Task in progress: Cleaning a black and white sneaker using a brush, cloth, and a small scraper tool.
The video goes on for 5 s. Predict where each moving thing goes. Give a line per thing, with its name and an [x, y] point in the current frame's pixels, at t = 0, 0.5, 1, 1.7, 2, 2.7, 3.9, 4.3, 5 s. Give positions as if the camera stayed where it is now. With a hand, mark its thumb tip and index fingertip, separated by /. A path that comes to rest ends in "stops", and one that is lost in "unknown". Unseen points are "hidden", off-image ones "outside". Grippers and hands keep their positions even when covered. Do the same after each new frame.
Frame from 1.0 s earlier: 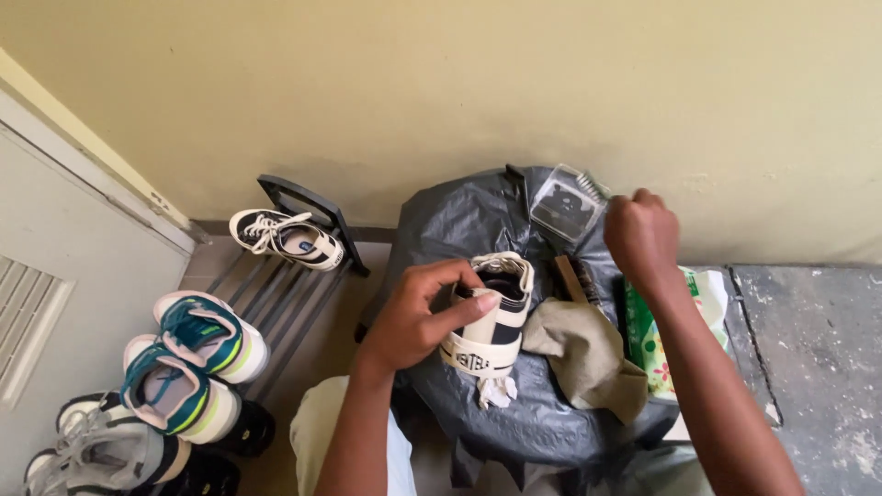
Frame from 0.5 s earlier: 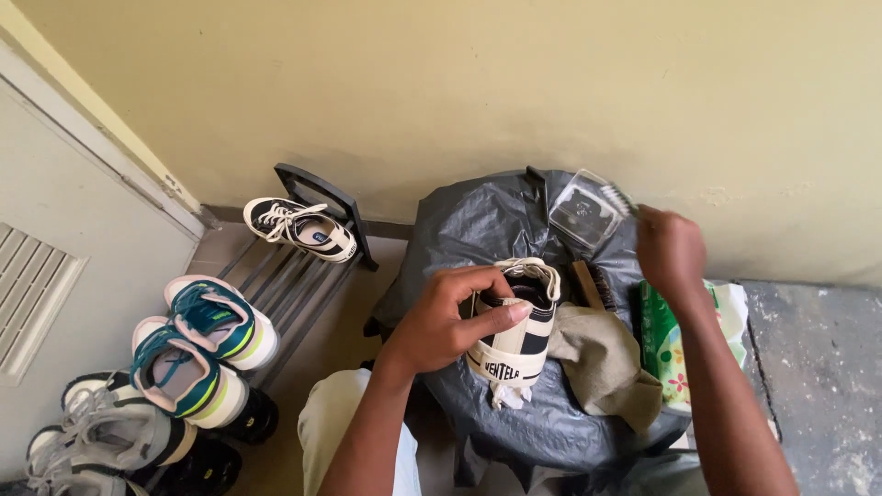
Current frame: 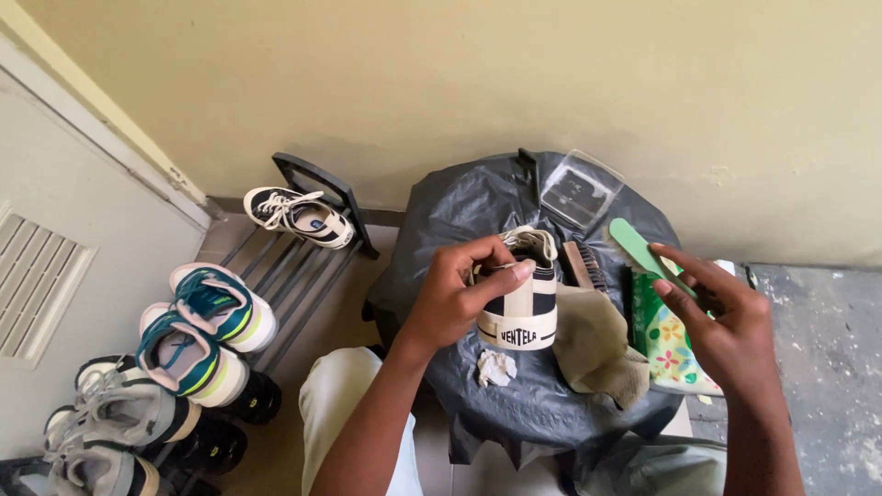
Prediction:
black and white sneaker: [521, 293] [538, 310] [536, 313] [540, 310] [536, 311] [533, 310] [537, 305] stops
green plastic brush: [648, 258] [646, 325] [592, 372] [597, 368] [604, 336] [586, 347] [579, 377] [601, 359] [607, 349]
left hand: [527, 266]/[505, 291] [548, 284]/[530, 305] [550, 302]/[525, 324] [558, 308]/[539, 328] [554, 304]/[543, 322] [555, 305]/[537, 325] [550, 284]/[538, 310] [531, 270]/[520, 298] [534, 268]/[521, 298]
right hand: [657, 285]/[658, 250] [663, 349]/[662, 322] [616, 384]/[631, 374] [623, 381]/[629, 372] [633, 357]/[646, 346] [619, 368]/[627, 356] [622, 391]/[621, 401] [642, 376]/[641, 379] [635, 362]/[649, 353]

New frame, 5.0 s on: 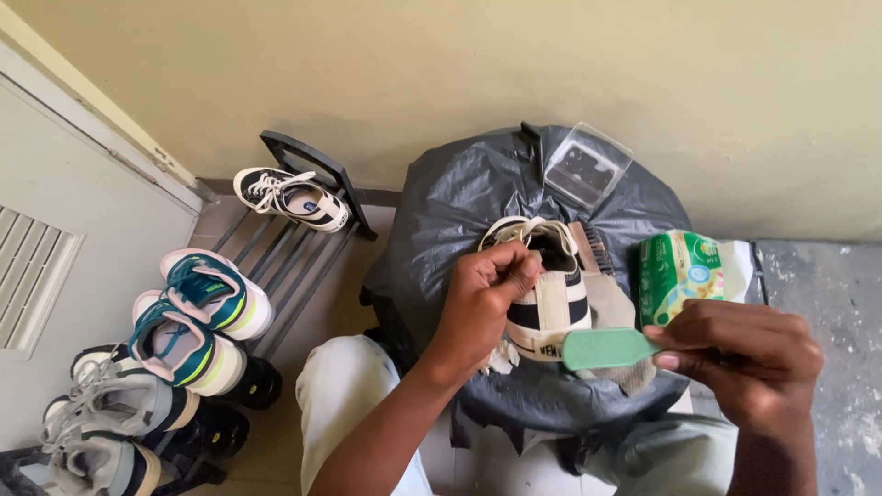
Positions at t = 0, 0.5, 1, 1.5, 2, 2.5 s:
black and white sneaker: [543, 292] [555, 286] [549, 289] [497, 267] [486, 268] [496, 276]
green plastic brush: [617, 349] [595, 360] [600, 352] [642, 247] [612, 252] [617, 266]
left hand: [538, 258]/[523, 290] [559, 263]/[546, 296] [550, 261]/[538, 290] [465, 236]/[454, 250] [445, 219]/[440, 239] [465, 226]/[460, 241]
right hand: [646, 360]/[662, 349] [648, 376]/[640, 387] [624, 364]/[639, 364] [664, 271]/[667, 257] [624, 266]/[641, 271] [591, 333]/[594, 323]

